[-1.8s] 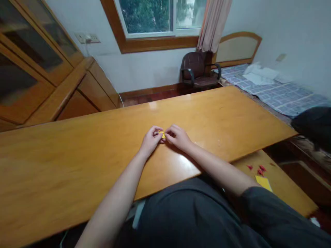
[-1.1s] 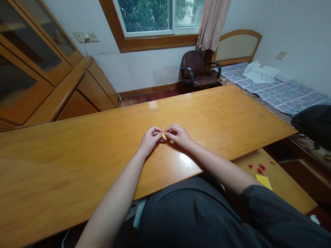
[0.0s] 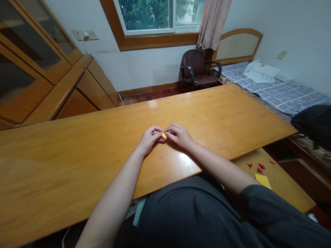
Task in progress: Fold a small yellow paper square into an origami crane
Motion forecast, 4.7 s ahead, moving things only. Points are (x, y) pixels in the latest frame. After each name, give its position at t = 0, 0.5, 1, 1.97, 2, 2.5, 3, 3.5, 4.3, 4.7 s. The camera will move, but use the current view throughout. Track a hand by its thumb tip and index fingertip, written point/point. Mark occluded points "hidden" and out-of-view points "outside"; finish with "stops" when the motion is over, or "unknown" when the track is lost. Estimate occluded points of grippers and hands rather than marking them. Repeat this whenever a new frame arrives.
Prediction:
right hand: (166, 133)/(165, 134) (165, 138)/(164, 136) (168, 132)/(167, 128) (169, 131)/(170, 125) (169, 131)/(170, 125) (170, 136)/(167, 124) (168, 134)/(169, 125) (168, 133)/(169, 129) (167, 132)/(167, 132) (168, 132)/(168, 132)

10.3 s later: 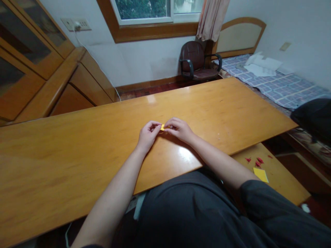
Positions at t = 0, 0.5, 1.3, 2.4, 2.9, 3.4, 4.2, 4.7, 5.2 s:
right hand: (165, 130)/(164, 129) (164, 132)/(164, 130) (165, 131)/(165, 130) (166, 126)/(166, 127) (166, 126)/(167, 127) (168, 124)/(168, 125) (165, 125)/(167, 128) stops

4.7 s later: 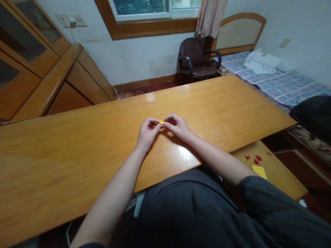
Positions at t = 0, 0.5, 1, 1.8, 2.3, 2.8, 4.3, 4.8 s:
left hand: (162, 125)/(158, 123) (161, 124)/(157, 122) (162, 124)/(155, 122) (166, 128)/(160, 124) (166, 128)/(160, 126) stops

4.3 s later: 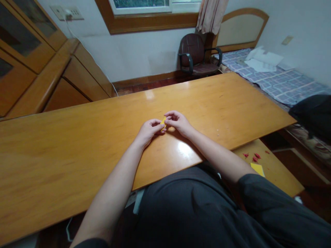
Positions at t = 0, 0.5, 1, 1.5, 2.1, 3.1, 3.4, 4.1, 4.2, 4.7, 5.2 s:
right hand: (165, 122)/(166, 116) (165, 121)/(166, 118) (165, 121)/(166, 118) (166, 119)/(169, 118) (164, 122)/(165, 123) (164, 122)/(164, 124) (165, 122)/(168, 124) stops

